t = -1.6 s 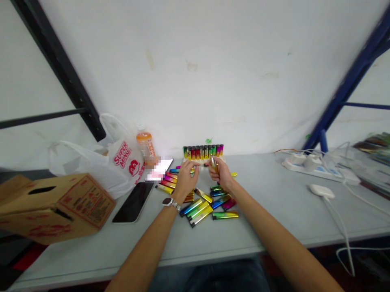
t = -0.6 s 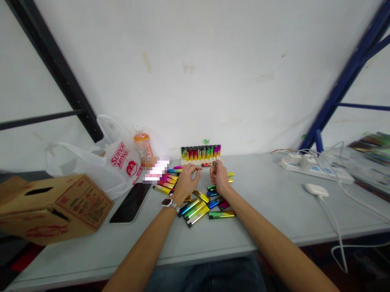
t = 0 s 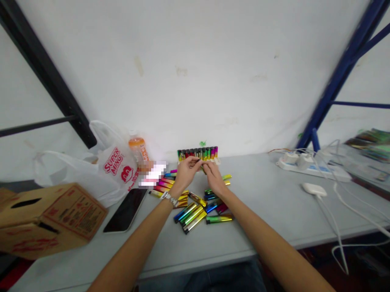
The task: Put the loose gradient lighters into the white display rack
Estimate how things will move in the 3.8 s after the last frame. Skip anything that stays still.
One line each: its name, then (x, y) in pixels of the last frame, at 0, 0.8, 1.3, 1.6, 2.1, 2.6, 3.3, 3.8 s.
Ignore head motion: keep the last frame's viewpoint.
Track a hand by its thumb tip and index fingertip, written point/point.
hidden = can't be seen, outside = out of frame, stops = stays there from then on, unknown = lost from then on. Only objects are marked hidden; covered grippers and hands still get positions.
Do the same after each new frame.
gold gradient lighter: (202, 165) (210, 153) (209, 154) hidden hidden hidden hidden hidden
green gradient lighter: hidden (220, 178) (220, 178) (219, 179) (217, 175) (210, 165) (213, 171) (214, 169)
left hand: (203, 161)/(201, 161) (211, 152)/(213, 152) (207, 153)/(211, 152) (207, 154)/(211, 146) (200, 175)/(203, 175) (197, 172)/(200, 172) (199, 174)/(202, 175) (201, 173)/(203, 174)
right hand: (205, 165)/(201, 165) (222, 167)/(221, 170) (225, 175)/(218, 172) (223, 177)/(218, 175) (219, 180)/(216, 176) (204, 162)/(204, 170) (214, 162)/(212, 176) (216, 160)/(211, 173)

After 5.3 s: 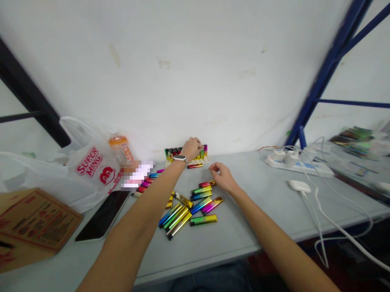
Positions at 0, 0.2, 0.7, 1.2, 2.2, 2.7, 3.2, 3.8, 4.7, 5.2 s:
red gradient lighter: (207, 183) (207, 183) (203, 178) (183, 165) (193, 172) (188, 170) (189, 171) (194, 174) (180, 168) (182, 156)
left hand: (203, 149)/(204, 150) (199, 153)/(205, 149) (182, 165)/(187, 162) (177, 173)/(182, 173) (182, 177)/(186, 177) (181, 176)/(185, 177) (181, 176)/(185, 176) (181, 177)/(186, 177) (183, 165)/(183, 165) (186, 155)/(188, 153)
right hand: (212, 172)/(209, 171) (211, 181)/(206, 177) (206, 183)/(205, 179) (184, 170)/(187, 166) (195, 161)/(193, 177) (190, 161)/(184, 171) (183, 167)/(189, 173) (196, 162)/(195, 178) (183, 172)/(185, 170) (192, 170)/(192, 170)

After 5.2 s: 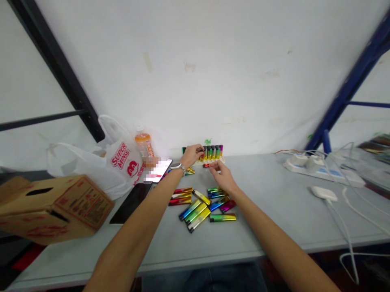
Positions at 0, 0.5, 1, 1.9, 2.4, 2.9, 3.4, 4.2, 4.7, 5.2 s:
red gradient lighter: (208, 165) (209, 165) (206, 168) (214, 172) (205, 169) (202, 172) (199, 155) hidden hidden hidden
green gradient lighter: (214, 190) (214, 190) (214, 190) (214, 190) (214, 190) (214, 190) (214, 190) (212, 185) (214, 171) (215, 172)
left hand: (203, 154)/(206, 152) (198, 156)/(204, 151) (193, 167)/(198, 165) (200, 172)/(204, 172) (206, 168)/(205, 169) (200, 167)/(199, 164) (200, 154)/(201, 151) (194, 167)/(200, 162) (197, 172)/(202, 172) (198, 172)/(203, 174)
right hand: (211, 168)/(210, 168) (213, 169)/(210, 165) (203, 171)/(205, 170) (214, 162)/(214, 175) (204, 168)/(202, 173) (207, 168)/(209, 166) (209, 174)/(208, 172) (209, 188)/(212, 186) (213, 162)/(211, 173) (211, 165)/(215, 177)

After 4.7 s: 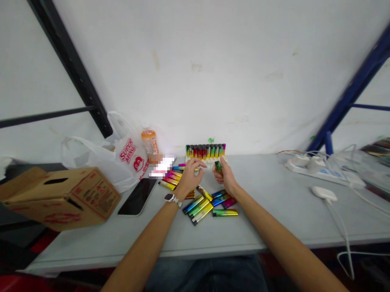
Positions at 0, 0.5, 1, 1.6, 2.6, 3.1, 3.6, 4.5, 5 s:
green gradient lighter: (218, 167) (219, 168) (213, 173) (193, 153) (196, 152) (195, 152) (195, 152) hidden hidden
left hand: (201, 169)/(206, 168) (202, 169)/(207, 170) (211, 168)/(211, 164) (194, 151)/(196, 149) (197, 150)/(198, 148) (198, 149)/(195, 149) (196, 149)/(198, 148) (193, 155)/(197, 145) (203, 167)/(205, 165)
right hand: (217, 159)/(215, 170) (215, 162)/(218, 174) (213, 162)/(212, 171) (212, 168)/(212, 171) (210, 171)/(211, 174) (198, 160)/(200, 156) (210, 164)/(210, 164) (217, 193)/(213, 189) (215, 196)/(215, 189)

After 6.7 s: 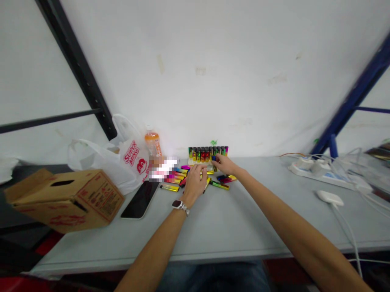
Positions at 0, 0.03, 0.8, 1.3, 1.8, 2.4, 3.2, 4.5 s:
blue gradient lighter: (215, 158) (216, 157) (221, 170) (220, 171) (215, 175) (194, 154) (194, 155) hidden
left hand: (205, 169)/(208, 169) (205, 168)/(208, 168) (207, 168)/(210, 172) (211, 169)/(212, 170) (215, 171)/(213, 169) (194, 152)/(193, 151) (194, 154)/(196, 152) (203, 172)/(207, 171)
right hand: (212, 163)/(214, 163) (211, 160)/(214, 161) (216, 165)/(219, 175) (216, 166)/(217, 176) (217, 165)/(212, 174) (220, 162)/(214, 166) (217, 164)/(210, 171) (219, 159)/(221, 160)

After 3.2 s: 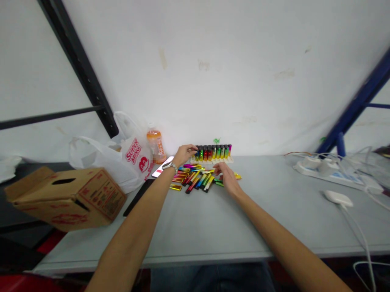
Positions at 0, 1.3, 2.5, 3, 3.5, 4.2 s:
gold gradient lighter: hidden (222, 162) (225, 166) (218, 153) (216, 153) hidden
green gradient lighter: hidden hidden (210, 180) (207, 180) (207, 178) (209, 168)
left hand: (196, 152)/(199, 151) (207, 171)/(211, 170) (216, 182)/(215, 179) (212, 183)/(210, 179) (209, 180)/(207, 180) (212, 172)/(211, 173)
right hand: (221, 163)/(214, 169) (224, 158)/(225, 158) (221, 163)/(223, 164) (217, 154)/(216, 151) (215, 153)/(213, 152) (213, 165)/(211, 165)

